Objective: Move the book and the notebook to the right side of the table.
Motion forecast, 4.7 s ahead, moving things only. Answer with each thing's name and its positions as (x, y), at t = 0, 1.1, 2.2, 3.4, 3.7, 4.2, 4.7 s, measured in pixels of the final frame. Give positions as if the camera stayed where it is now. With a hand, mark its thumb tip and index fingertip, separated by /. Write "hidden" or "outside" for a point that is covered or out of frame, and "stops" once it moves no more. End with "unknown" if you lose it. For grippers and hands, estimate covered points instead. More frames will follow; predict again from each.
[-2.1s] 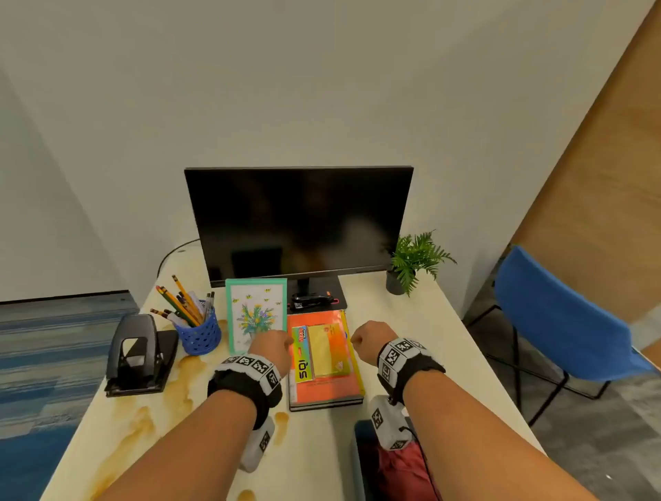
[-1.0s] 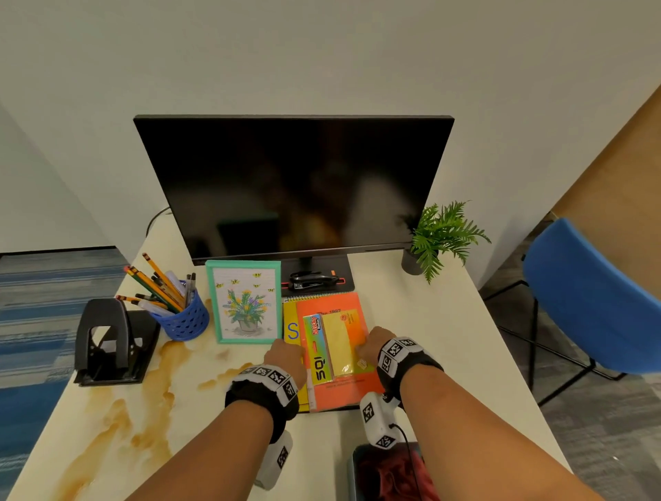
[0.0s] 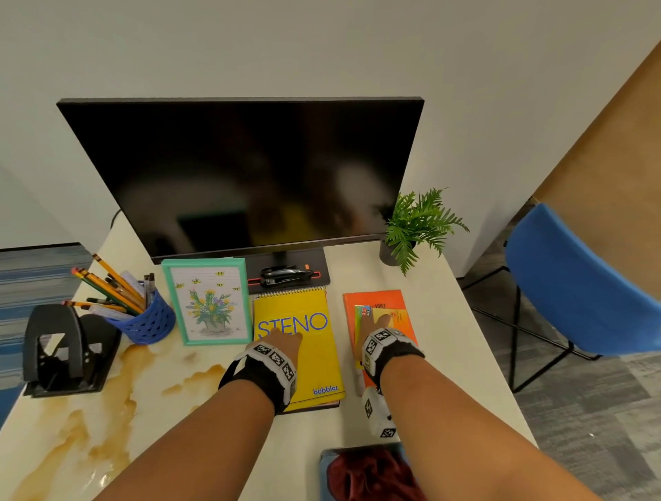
orange notebook with sticky-note pack: (381, 333) (452, 338) stops
yellow STENO spiral notepad: (297, 346) (297, 346) (313, 344) (308, 315) (310, 313) (368, 331) (370, 342)
left hand: (288, 371)/(295, 336) (291, 385)/(295, 335) (282, 355)/(274, 324) (271, 319)/(262, 304) (276, 323)/(265, 308) (310, 355)/(304, 324) (295, 383)/(299, 350)
right hand: (371, 358)/(373, 313) (402, 349)/(402, 313) (343, 337)/(348, 327) (337, 320)/(333, 303) (344, 320)/(348, 305) (398, 333)/(400, 327) (385, 336)/(384, 315)

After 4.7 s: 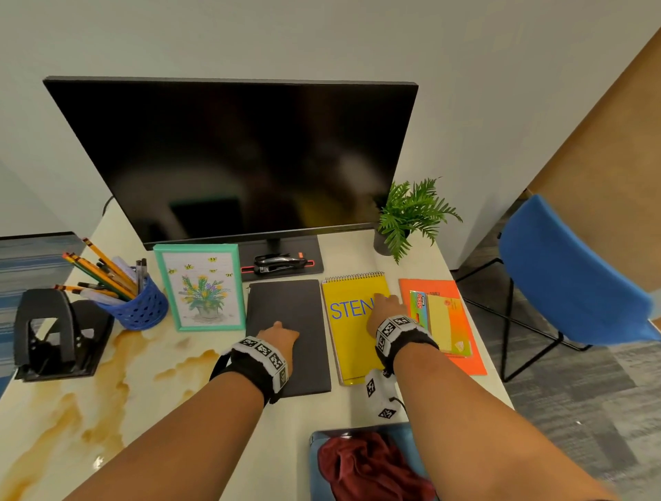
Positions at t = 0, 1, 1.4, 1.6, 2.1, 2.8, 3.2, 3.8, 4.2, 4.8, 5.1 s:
yellow STENO spiral notepad: (360, 326) (377, 320) (377, 320) (377, 320) (377, 320) (377, 320) (377, 320) hidden hidden hidden hidden
black hardcover book: (288, 335) (288, 335) (288, 335) (287, 337) (300, 310) (294, 297) (303, 287) (373, 316) stops
left hand: (287, 368)/(292, 337) (275, 350)/(276, 326) (262, 352)/(258, 343) (258, 350)/(254, 339) (269, 307)/(264, 303) (256, 308)/(248, 290) (265, 293)/(261, 283) (348, 330)/(344, 304) (353, 343)/(350, 312) (342, 328)/(336, 298) (315, 324)/(306, 298)
right hand: (377, 323)/(376, 303) (340, 329)/(335, 306) (322, 343)/(324, 343) (322, 343)/(323, 342) (328, 326)/(330, 325) (324, 297)/(332, 277) (341, 290)/(343, 279) (408, 313)/(405, 311) (407, 322)/(407, 328) (388, 314)/(398, 303) (358, 307)/(366, 293)

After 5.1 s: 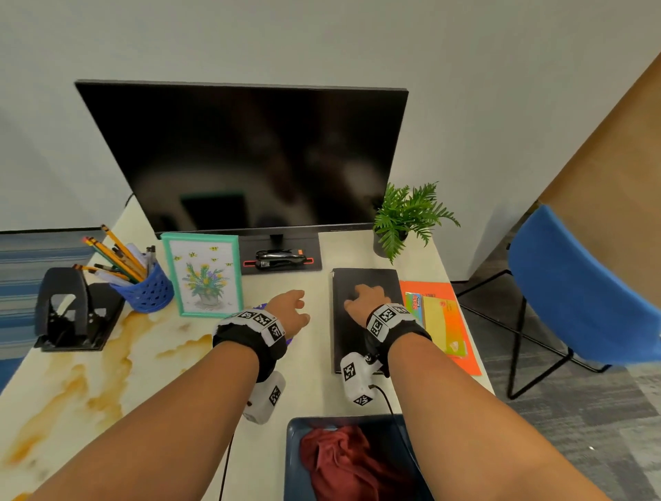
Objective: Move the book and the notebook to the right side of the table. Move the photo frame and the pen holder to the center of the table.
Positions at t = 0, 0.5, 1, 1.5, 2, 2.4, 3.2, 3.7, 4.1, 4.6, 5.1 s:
teal photo frame with flower picture: (203, 275) (203, 275) (203, 275) (211, 274) (228, 261) (283, 277) (361, 310) stops
left hand: (306, 314)/(300, 290) (251, 307)/(242, 284) (183, 298)/(177, 294) (181, 293)/(185, 277) (195, 282)/(199, 270) (252, 294)/(252, 287) (334, 335)/(331, 304) (335, 338)/(337, 310) (307, 326)/(305, 300) (233, 323)/(226, 298) (137, 323)/(134, 321)
right hand: (349, 301)/(359, 290) (294, 297)/(303, 285) (238, 292)/(252, 279) (237, 277)/(245, 275) (253, 256)/(258, 257) (315, 283)/(316, 284) (388, 314)/(387, 310) (385, 317)/(385, 317) (354, 298)/(356, 299) (289, 295)/(291, 302) (201, 298)/(208, 288)

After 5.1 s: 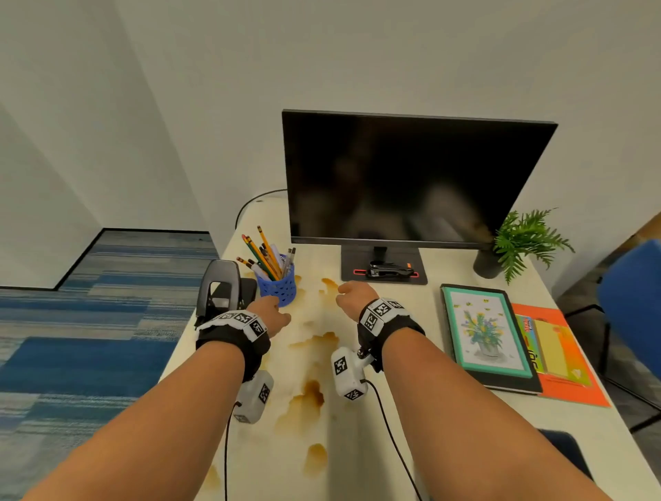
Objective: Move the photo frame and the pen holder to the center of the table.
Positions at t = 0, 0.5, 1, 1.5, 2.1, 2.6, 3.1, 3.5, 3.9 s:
blue pen holder with pencils: (277, 284) (277, 284) (277, 285) (306, 280) (392, 301) (416, 306) stops
left hand: (289, 314)/(281, 312) (267, 301)/(259, 291) (272, 298)/(261, 273) (296, 295)/(293, 264) (381, 320)/(382, 291) (403, 325)/(405, 292) (392, 324)/(391, 288) (346, 333)/(349, 298) (280, 330)/(285, 300)
right hand: (343, 297)/(342, 289) (294, 287)/(301, 278) (279, 288)/(286, 269) (313, 286)/(320, 265) (408, 302)/(411, 292) (431, 311)/(432, 301) (424, 316)/(427, 311) (387, 328)/(390, 326) (323, 322)/(325, 326)

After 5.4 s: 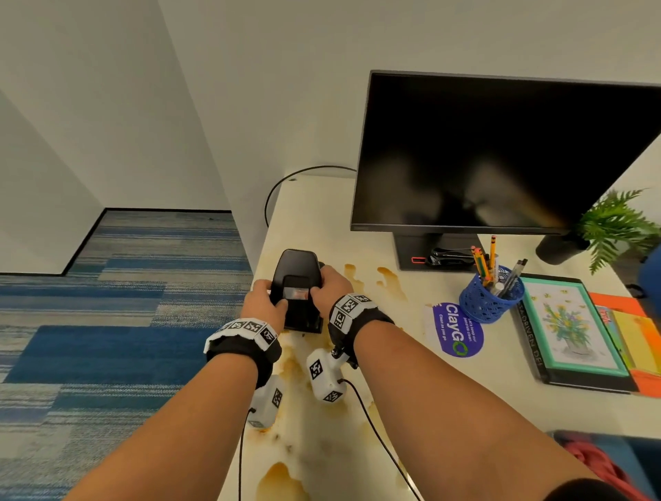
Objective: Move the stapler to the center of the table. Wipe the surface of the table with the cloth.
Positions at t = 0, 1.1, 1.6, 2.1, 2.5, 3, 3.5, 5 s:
black hole punch (stapler): (296, 289) (494, 350) (507, 354) (512, 353) (522, 357) stops
dark red cloth: (599, 465) (599, 465) (599, 465) (599, 465) (599, 465) (599, 465) (582, 489) (572, 455)
left hand: (283, 300)/(272, 287) (498, 365)/(474, 352) (504, 358)/(486, 350) (509, 359)/(489, 337) (522, 385)/(487, 347) (552, 439)/(520, 393) (580, 482)/(548, 422) (544, 444)/(530, 426)
right hand: (316, 289)/(316, 282) (524, 347)/(519, 338) (543, 346)/(533, 341) (553, 342)/(545, 333) (564, 344)/(557, 328) (583, 399)/(574, 384) (584, 466)/(585, 461) (582, 449)/(552, 417)

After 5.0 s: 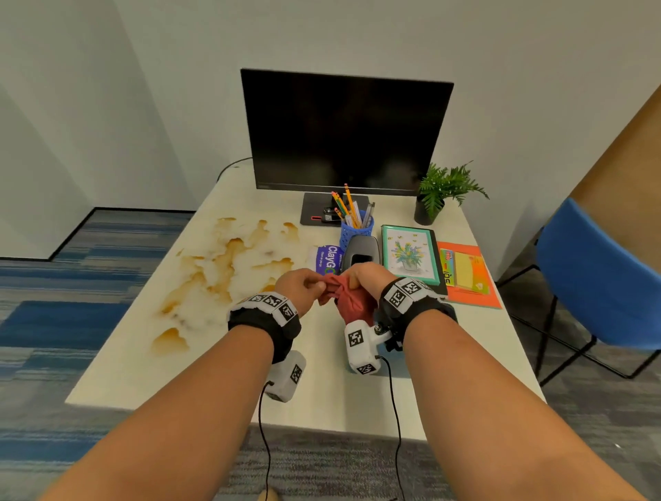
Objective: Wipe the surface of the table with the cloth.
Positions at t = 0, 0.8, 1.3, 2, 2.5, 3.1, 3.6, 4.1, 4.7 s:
dark red cloth: (349, 297) (246, 282) (230, 274) (227, 208) (231, 252) (230, 265) (294, 247) (240, 236) (238, 223)
left hand: (322, 282)/(323, 278) (209, 241)/(217, 239) (190, 235)/(194, 238) (189, 180)/(195, 177) (200, 228)/(203, 220) (181, 263)/(178, 250) (176, 265)/(180, 256) (176, 263)/(182, 255) (175, 260)/(176, 248)
right hand: (348, 288)/(348, 282) (255, 256)/(258, 263) (241, 236)/(242, 238) (239, 170)/(237, 176) (243, 218)/(238, 217) (220, 255)/(228, 247) (267, 239)/(285, 231) (220, 236)/(225, 219) (233, 206)/(228, 203)

